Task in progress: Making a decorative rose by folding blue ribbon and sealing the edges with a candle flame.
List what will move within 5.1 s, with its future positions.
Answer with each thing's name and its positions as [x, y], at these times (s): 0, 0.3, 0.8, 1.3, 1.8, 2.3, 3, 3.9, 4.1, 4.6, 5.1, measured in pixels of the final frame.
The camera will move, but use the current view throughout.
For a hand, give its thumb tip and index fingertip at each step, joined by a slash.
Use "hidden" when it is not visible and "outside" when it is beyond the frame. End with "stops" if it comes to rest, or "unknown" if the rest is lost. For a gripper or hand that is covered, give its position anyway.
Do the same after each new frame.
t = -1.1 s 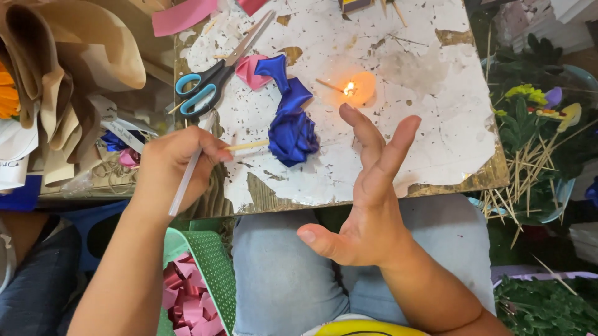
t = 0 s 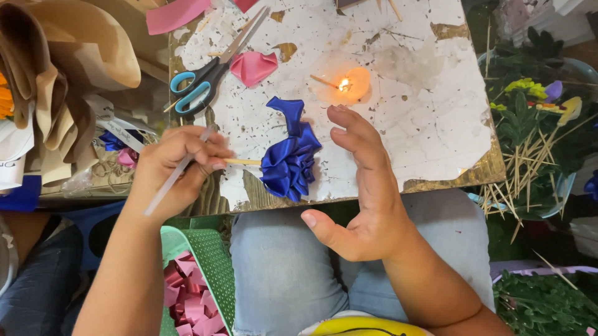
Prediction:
translucent glue stick: [178, 173] [126, 105] [302, 34] [309, 42] [311, 41] [205, 80] [223, 85] [255, 106] [267, 120] [281, 117] [271, 96]
left hand: [221, 159]/[204, 165] [142, 100]/[184, 60] [336, 45]/[321, 40] [335, 57]/[317, 49] [336, 59]/[317, 51] [261, 89]/[224, 75] [264, 101]/[239, 79] [286, 127]/[277, 112] [283, 127]/[287, 125] [293, 120]/[296, 123] [293, 99]/[291, 99]
right hand: [309, 209]/[334, 135] [318, 200]/[334, 149] [313, 213]/[313, 207] [313, 213]/[312, 208] [320, 174]/[322, 129] [339, 163]/[307, 150] [349, 176]/[314, 165] [335, 190]/[309, 165] [335, 188]/[311, 165] [341, 187]/[313, 162] [340, 184]/[316, 158]

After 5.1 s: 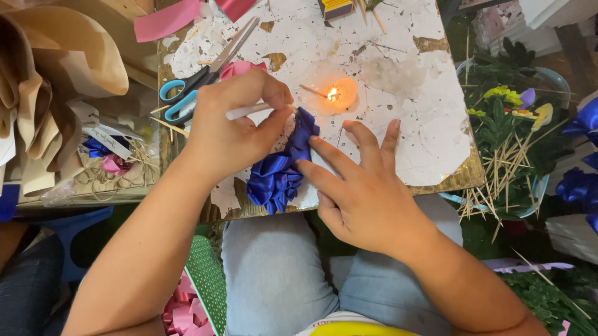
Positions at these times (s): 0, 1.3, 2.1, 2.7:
blue ribbon rose on a wooden skewer: [276, 179] [272, 175] [277, 173] [294, 139]
translucent glue stick: [260, 107] [254, 98] [194, 155] [212, 134]
left hand: [281, 110]/[279, 110] [270, 105]/[262, 101] [207, 156]/[210, 170] [204, 142]/[221, 146]
right hand: [327, 191]/[304, 167] [325, 200]/[304, 161] [336, 195]/[299, 137] [347, 198]/[336, 115]

